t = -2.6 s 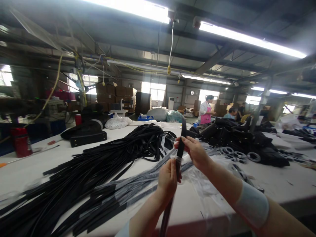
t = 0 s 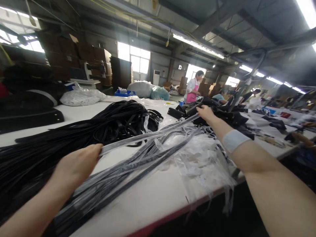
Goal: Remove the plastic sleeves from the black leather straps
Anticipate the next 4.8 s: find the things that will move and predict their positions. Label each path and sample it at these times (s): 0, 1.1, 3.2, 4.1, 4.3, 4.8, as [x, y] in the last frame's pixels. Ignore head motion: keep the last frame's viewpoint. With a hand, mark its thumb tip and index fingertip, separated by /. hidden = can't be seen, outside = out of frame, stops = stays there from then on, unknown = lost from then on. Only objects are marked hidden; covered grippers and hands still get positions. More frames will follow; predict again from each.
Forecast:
black leather strap: hidden hidden hidden [124, 148] [140, 159] [161, 215]
clear plastic sleeve: hidden outside [145, 230] [128, 206] [128, 228] outside
left hand: [106, 157]/[109, 154] [166, 211]/[166, 220] [129, 199]/[129, 204] [126, 209]/[122, 213] [126, 207]/[120, 216] outside/[162, 234]
right hand: [192, 113]/[193, 113] outside [160, 230]/[157, 223] [126, 141]/[128, 148] [138, 153]/[140, 158] [163, 201]/[162, 206]

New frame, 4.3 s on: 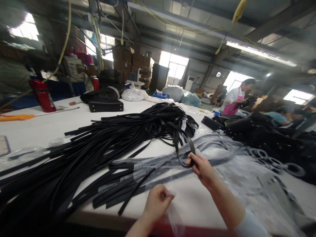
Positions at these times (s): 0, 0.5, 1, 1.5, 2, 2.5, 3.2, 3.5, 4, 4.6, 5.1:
black leather strap: [190, 158] [209, 222] [232, 226] [253, 215] [295, 205] [301, 204] [288, 195] [267, 186] [249, 195] [232, 215] [233, 218]
clear plastic sleeve: [174, 216] outside outside outside outside outside outside outside outside outside outside
left hand: [171, 196]/[167, 201] outside outside outside outside outside outside [218, 236]/outside [210, 227]/outside [210, 225]/outside [209, 228]/outside
right hand: [190, 152]/[188, 157] [214, 209]/[208, 213] [237, 205]/[232, 205] [258, 197]/[248, 202] [266, 197]/[252, 201] [235, 206]/[225, 207] [233, 236]/[221, 235] [226, 234]/[208, 224] [230, 221]/[217, 214] [233, 211]/[223, 206] [234, 212]/[224, 203]

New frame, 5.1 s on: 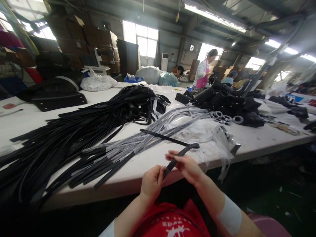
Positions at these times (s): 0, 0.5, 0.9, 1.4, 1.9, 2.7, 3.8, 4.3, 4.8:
black leather strap: [178, 157] [172, 162] [174, 162] [176, 141] [180, 124] [172, 145] [171, 137] [166, 172] [161, 106]
clear plastic sleeve: [160, 184] [160, 181] [161, 180] [156, 178] [160, 160] [166, 149] [169, 135] [166, 173] [159, 108]
left hand: [162, 168]/[164, 176] [162, 169]/[163, 178] [163, 169]/[163, 179] [166, 144]/[168, 153] [174, 115]/[172, 129] [178, 90]/[182, 101] [172, 153]/[165, 150] unknown
right hand: [176, 153]/[173, 151] [175, 152]/[168, 152] [173, 153]/[166, 149] [183, 113]/[175, 117] [205, 65]/[189, 83] [184, 70]/[173, 82] [210, 86]/[204, 94] [238, 123]/[241, 120] [212, 95]/[216, 95]

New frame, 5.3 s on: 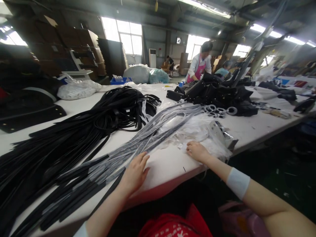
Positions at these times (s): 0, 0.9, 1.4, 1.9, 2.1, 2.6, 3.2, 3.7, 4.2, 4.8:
clear plastic sleeve: [187, 145] [174, 205] [180, 194] [184, 202] [188, 195] [181, 203] [173, 193] [160, 190] [159, 186] [171, 198]
left hand: [146, 167]/[148, 157] [160, 180]/[161, 184] [177, 210]/[174, 224] unknown
right hand: [187, 152]/[187, 151] [202, 181]/[203, 174] [187, 195]/[178, 190] [198, 168]/[192, 172] [181, 194]/[176, 206] [168, 219]/[163, 229] [192, 207]/[186, 195] [208, 202]/[204, 199] [220, 210]/[216, 207] [213, 220]/[214, 222]

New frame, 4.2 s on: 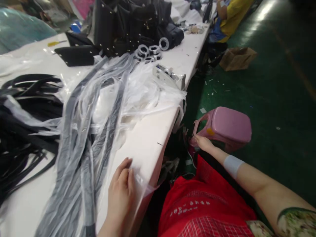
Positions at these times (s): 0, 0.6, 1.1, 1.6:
clear plastic sleeve: [147, 188] [165, 175] [168, 178] [159, 179]
left hand: [133, 170]/[135, 174] [137, 165]/[136, 167] [137, 166]/[137, 166] [136, 167]/[137, 170]
right hand: [195, 138]/[193, 138] [194, 145]/[194, 145] [193, 148]/[194, 148] [183, 150]/[184, 151]

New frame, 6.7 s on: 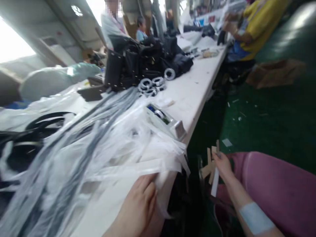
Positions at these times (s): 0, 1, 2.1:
clear plastic sleeve: [163, 204] outside [150, 231]
bunch of cardboard strips: [212, 168] [139, 139] [120, 136]
left hand: [154, 194]/[158, 194] [151, 219]/[156, 211] [154, 213]/[159, 206]
right hand: [212, 152]/[211, 155] [125, 127]/[134, 121] [126, 136]/[125, 135]

